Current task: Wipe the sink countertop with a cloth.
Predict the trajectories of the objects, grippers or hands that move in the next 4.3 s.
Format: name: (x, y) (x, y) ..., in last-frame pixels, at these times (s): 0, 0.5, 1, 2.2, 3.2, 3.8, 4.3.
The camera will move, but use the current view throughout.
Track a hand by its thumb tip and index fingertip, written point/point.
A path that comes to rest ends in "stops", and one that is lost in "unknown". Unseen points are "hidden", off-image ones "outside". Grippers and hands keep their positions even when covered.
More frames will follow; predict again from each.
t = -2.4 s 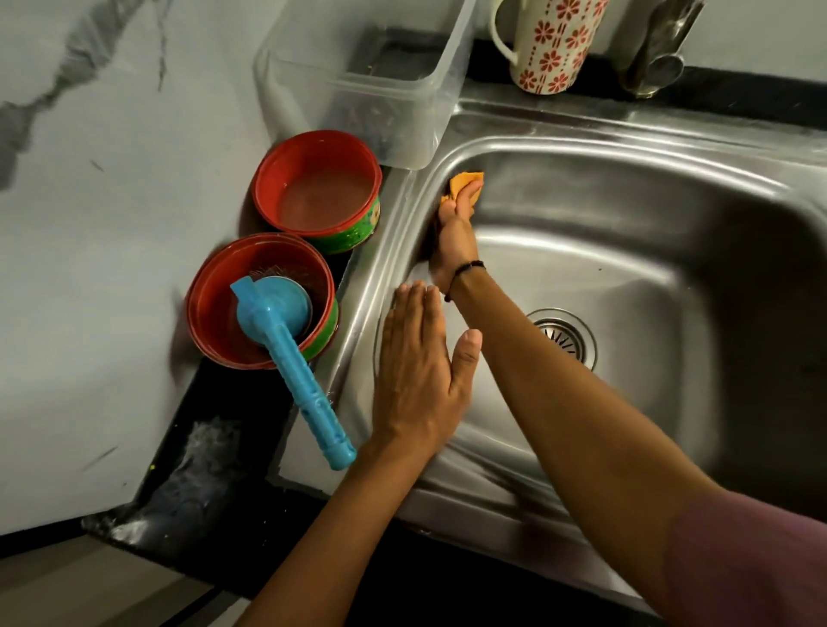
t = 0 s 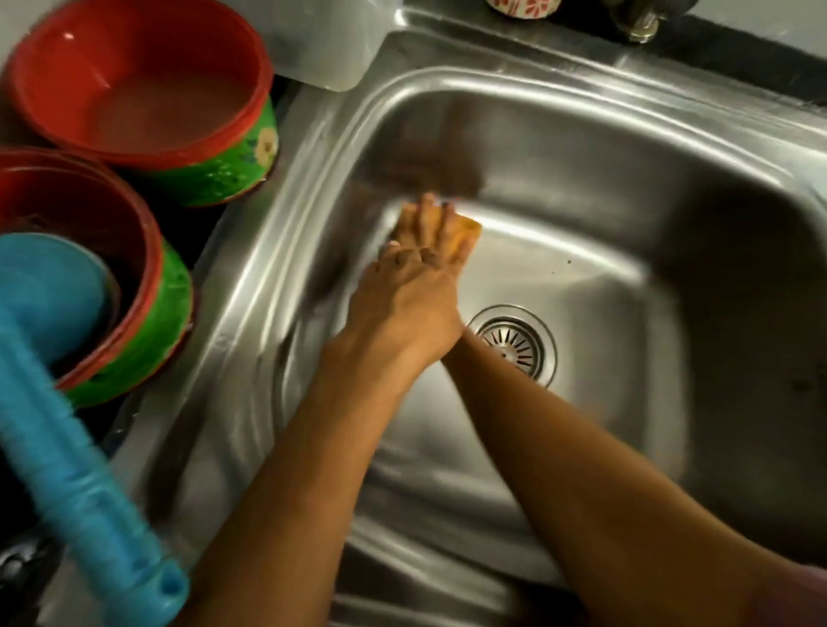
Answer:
orange cleaning cloth: (446, 233) (598, 279) (412, 247) hidden (574, 454) (579, 449) (590, 458)
left hand: (428, 285)/(434, 221) (481, 293)/(492, 238) (441, 277)/(430, 249) (403, 315)/(399, 319) (520, 484)/(495, 500) (528, 493)/(504, 488) (557, 476)/(528, 482)
right hand: (388, 245)/(408, 202) (563, 287)/(578, 251) (424, 311)/(420, 282) (374, 362)/(352, 322) (598, 521)/(549, 489) (592, 522)/(533, 460) (572, 512)/(538, 443)

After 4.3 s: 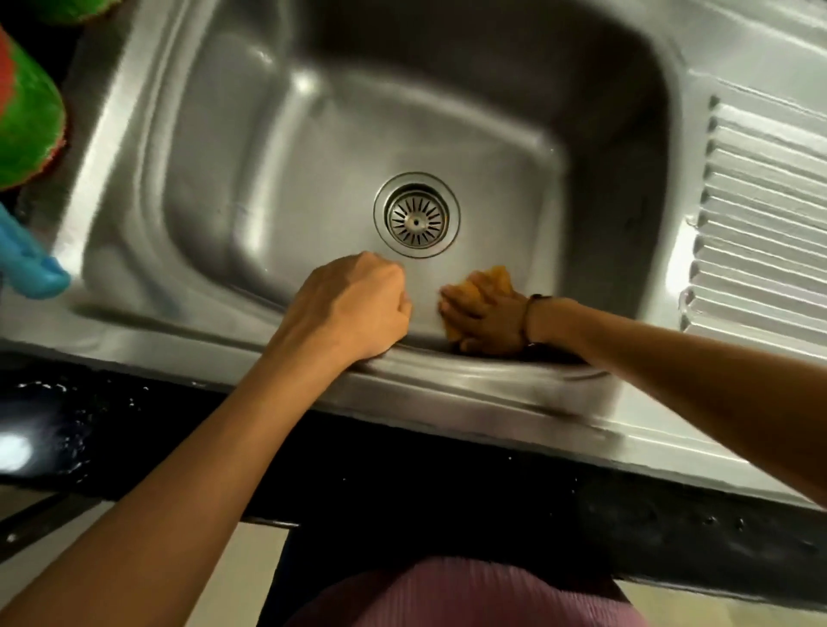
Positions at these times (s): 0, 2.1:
orange cleaning cloth: (474, 299) (534, 204)
left hand: (410, 283)/(394, 294) (453, 292)/(455, 288)
right hand: (455, 338)/(436, 291) (510, 208)/(530, 199)

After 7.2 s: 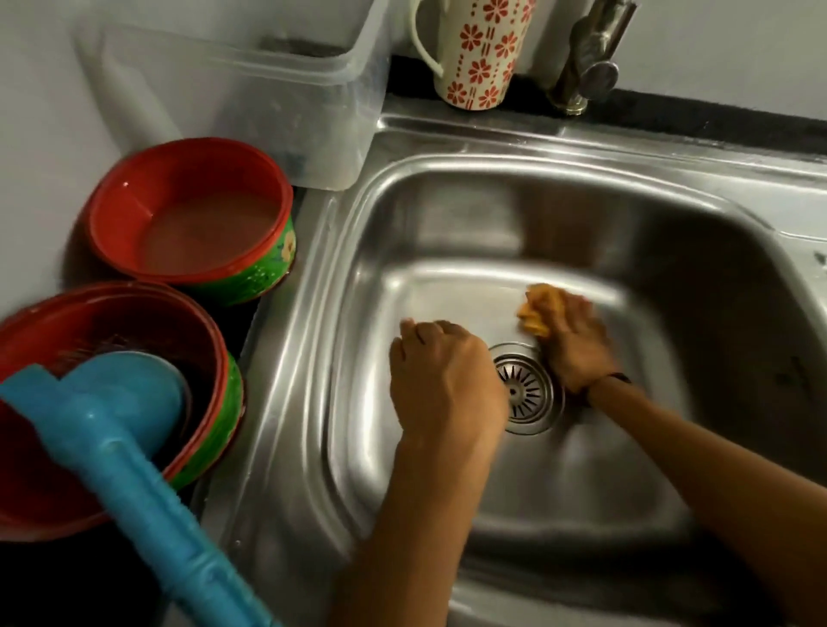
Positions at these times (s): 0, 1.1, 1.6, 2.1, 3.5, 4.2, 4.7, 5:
orange cleaning cloth: (545, 310) (385, 312) (394, 284) (403, 256) (406, 309) (438, 385) (464, 445) (406, 323)
left hand: (466, 356)/(435, 320) (407, 426)/(394, 393) (418, 404)/(406, 363) (409, 423)/(401, 378) (422, 415)/(415, 376) (450, 436)/(442, 414) (463, 436)/(451, 415) (494, 401)/(481, 369)
right hand: (537, 333)/(536, 287) (366, 350)/(380, 304) unknown

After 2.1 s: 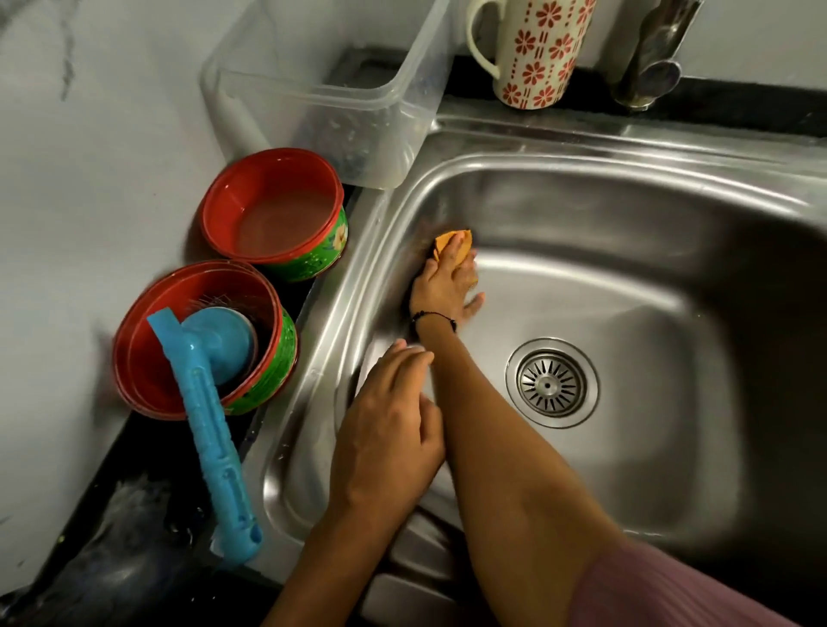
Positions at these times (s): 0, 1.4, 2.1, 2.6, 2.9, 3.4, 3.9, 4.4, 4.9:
orange cleaning cloth: (452, 247) (449, 296) (471, 370) (487, 427) (448, 309) (665, 320) (649, 330) (619, 314) (640, 429)
left hand: (419, 394)/(423, 356) (430, 388)/(436, 357) (459, 411)/(460, 393) (473, 414)/(468, 396) (510, 389)/(506, 359) (528, 393)/(530, 357) (531, 386)/(538, 366) (538, 388)/(538, 369) (535, 412)/(538, 377)
right hand: (429, 260)/(460, 227) (435, 311)/(425, 305) (433, 468)/(422, 458) (490, 497)/(457, 483) (434, 340)/(418, 299) (619, 332)/(639, 299) (618, 348)/(630, 313) (586, 332)/(595, 291) (605, 473)/(604, 415)

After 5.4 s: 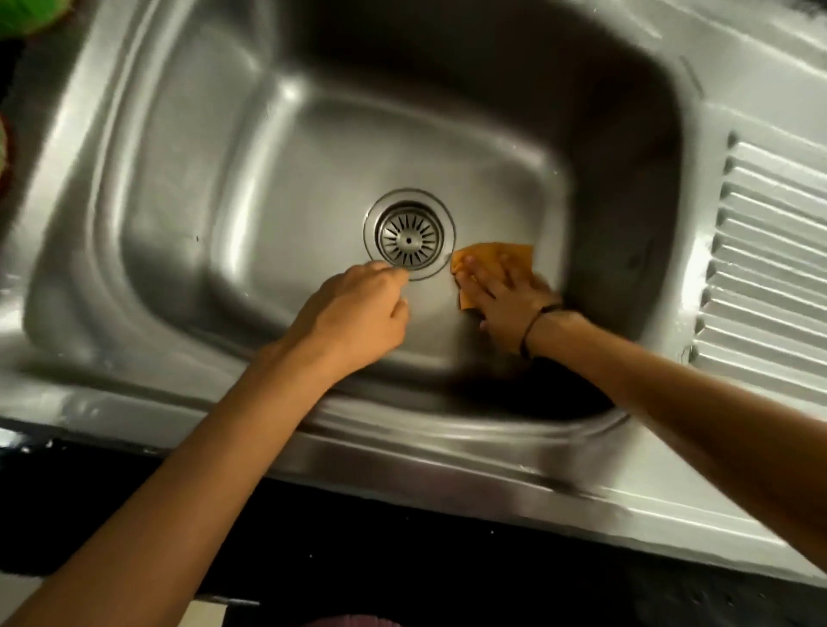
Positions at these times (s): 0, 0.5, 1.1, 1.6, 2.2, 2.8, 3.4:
orange cleaning cloth: (491, 269) (498, 173) (482, 285) (437, 312) (298, 142) (391, 243) (385, 246)
left hand: (398, 294)/(398, 280) (400, 303)/(396, 299) (346, 307)/(337, 314) (270, 274)/(272, 273) (257, 259)/(272, 245) (310, 266)/(312, 227) (298, 260)/(305, 232)
right hand: (473, 314)/(461, 260) (489, 199)/(503, 168) (473, 290)/(480, 279) (435, 336)/(434, 339) (295, 154)/(298, 143) (367, 253)/(376, 268) (394, 257)/(393, 247)

